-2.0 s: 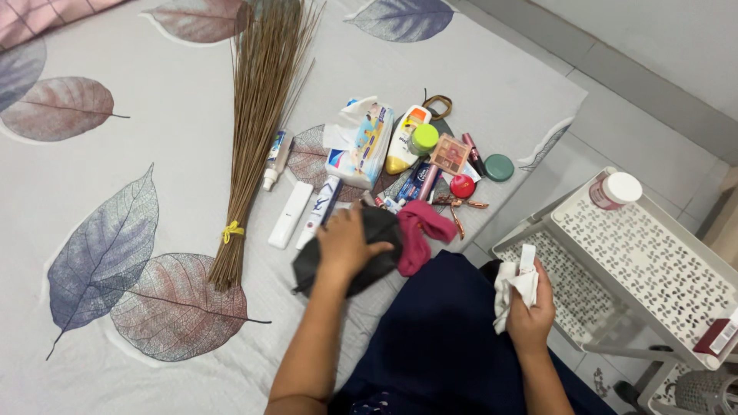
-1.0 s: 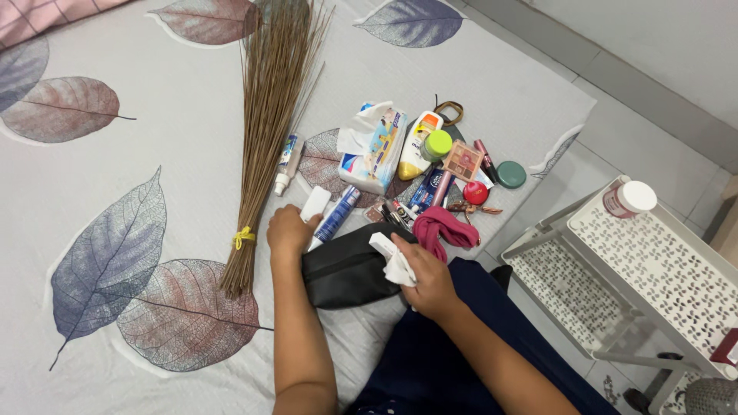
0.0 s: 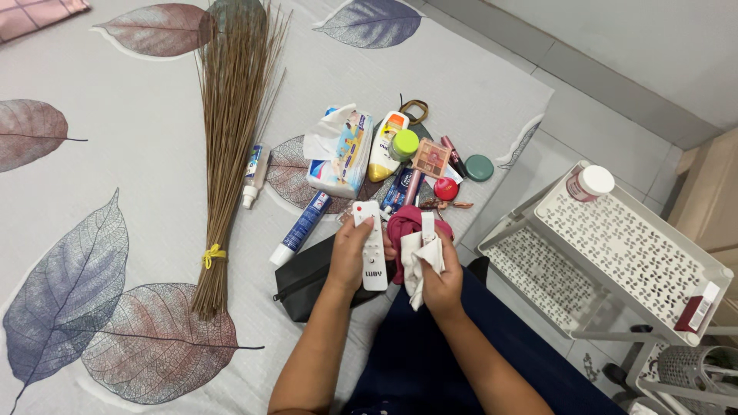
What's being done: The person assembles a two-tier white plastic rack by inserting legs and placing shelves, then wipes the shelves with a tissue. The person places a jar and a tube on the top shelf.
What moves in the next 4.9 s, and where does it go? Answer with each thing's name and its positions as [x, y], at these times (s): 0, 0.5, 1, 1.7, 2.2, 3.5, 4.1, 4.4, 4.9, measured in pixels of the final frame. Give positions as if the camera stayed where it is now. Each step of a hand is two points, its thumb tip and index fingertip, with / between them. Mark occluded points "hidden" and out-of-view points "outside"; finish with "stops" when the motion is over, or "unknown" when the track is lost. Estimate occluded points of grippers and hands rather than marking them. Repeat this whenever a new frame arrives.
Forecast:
white remote control: [370, 244] [371, 254] [376, 250] [283, 190] [277, 235] stops
crumpled white tissue: [420, 261] [420, 262] [417, 261] [414, 264] [461, 274] [577, 295] [603, 313] [636, 333] [662, 333]
red lip tint tube with white cap: [428, 232] [428, 233] [423, 231] [417, 232] [478, 243] [568, 247] [597, 279] [612, 296] [638, 325]
left hand: [367, 220]/[378, 222] [376, 231]/[384, 232] [373, 237]/[381, 228] [293, 187]/[278, 173] [423, 223]/[416, 207] [553, 238]/[593, 239] [610, 293]/[604, 256] [641, 335]/[649, 293] [640, 337]/[653, 310]
right hand: [423, 256]/[432, 229] [421, 256]/[431, 230] [415, 256]/[425, 229] [414, 260]/[424, 230] [485, 261]/[473, 247] [562, 305]/[557, 286] [600, 310]/[625, 286] [647, 331]/[633, 313] [679, 330]/[656, 324]

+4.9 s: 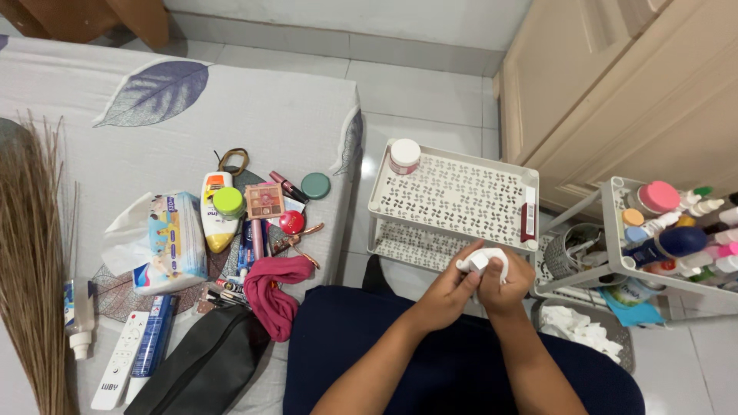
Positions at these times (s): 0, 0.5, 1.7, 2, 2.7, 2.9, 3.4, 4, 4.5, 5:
crumpled white tissue: [487, 263] [419, 265] [512, 273] [483, 255] [461, 256] [503, 255] [499, 277] [513, 236] [492, 232] [489, 243]
red lip tint tube with white cap: [472, 264] [431, 226] [469, 283] [438, 232] [450, 215] [441, 227] [463, 255] [446, 234] [465, 251] [456, 249]
left hand: [476, 274]/[481, 244] [439, 257]/[430, 220] [479, 294]/[483, 286] [438, 242]/[445, 229] [442, 252]/[443, 222] [433, 248]/[436, 220] [446, 264]/[458, 251] [448, 251]/[449, 231] [460, 264]/[465, 248] [446, 247]/[460, 247]
right hand: [491, 256]/[484, 255] [418, 275]/[422, 248] [537, 231]/[521, 261] [496, 239]/[472, 228] [467, 249]/[457, 226] [513, 241]/[504, 218] [491, 263]/[480, 240] [515, 219]/[528, 201] [489, 230]/[494, 216] [495, 232]/[498, 221]

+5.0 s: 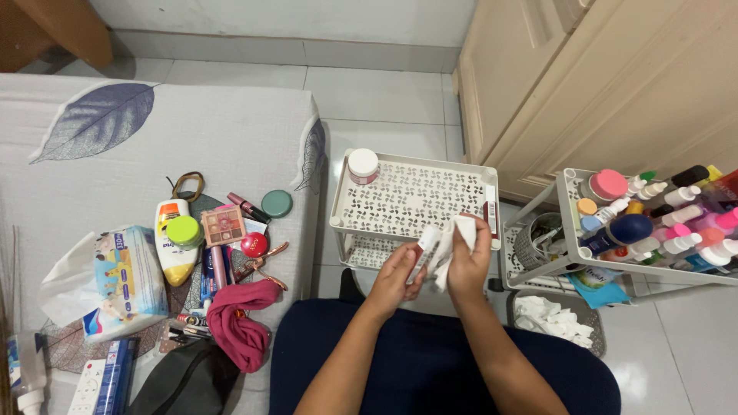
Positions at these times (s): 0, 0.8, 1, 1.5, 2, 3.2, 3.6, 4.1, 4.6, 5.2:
crumpled white tissue: [452, 244] [437, 249] [409, 264] [415, 268] [524, 235] [447, 255] [375, 288] [384, 273] [386, 270] [446, 240]
red lip tint tube with white cap: [421, 252] [417, 255] [407, 239] [405, 246] [460, 198] [478, 210] stops
pink lip gloss tube: [219, 267] [219, 267] [219, 267] [219, 267] [219, 267] [219, 267] [219, 267] [219, 267] [211, 243] [436, 247]
left hand: [410, 252]/[425, 250] [407, 249]/[419, 257] [397, 245]/[410, 247] [397, 247]/[415, 245] [462, 200]/[456, 196] [429, 252]/[425, 237] [369, 269]/[368, 264] [240, 253]/[237, 249] [226, 249]/[215, 250] [426, 248]/[437, 256]
right hand: [456, 233]/[458, 221] [428, 243]/[440, 226] [408, 259]/[411, 243] [411, 260]/[417, 247] [519, 219]/[531, 212] [456, 245]/[455, 226] [375, 284]/[373, 272] [386, 268]/[383, 256] [392, 267]/[389, 255] [450, 251]/[456, 228]

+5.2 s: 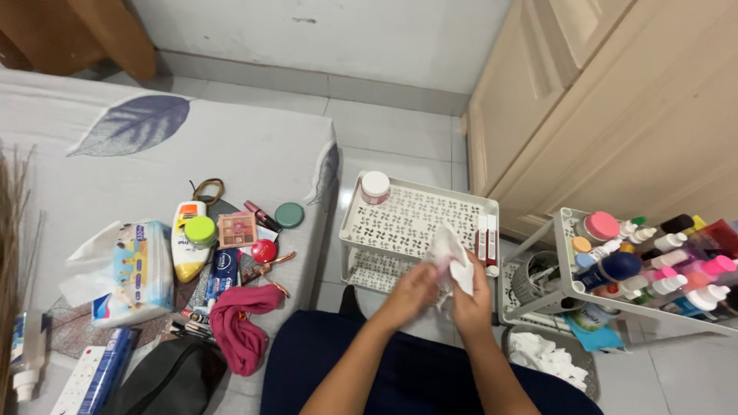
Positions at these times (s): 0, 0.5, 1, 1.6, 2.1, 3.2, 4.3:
crumpled white tissue: [450, 261] [457, 265] [396, 253] [423, 256] [434, 269] [449, 257] [452, 258]
pink lip gloss tube: [439, 266] [449, 278] [386, 232] [411, 231] [423, 240] [402, 248] [414, 248]
left hand: [430, 265]/[439, 275] [446, 282]/[452, 290] [384, 247]/[393, 233] [402, 246]/[418, 230] [414, 253]/[425, 238] [401, 247]/[412, 242] [404, 254]/[415, 242]
right hand: [453, 271]/[460, 250] [459, 258]/[453, 252] [404, 277]/[396, 245] [424, 264]/[425, 235] [439, 274]/[434, 244] [453, 263]/[458, 236] [460, 273]/[444, 246]

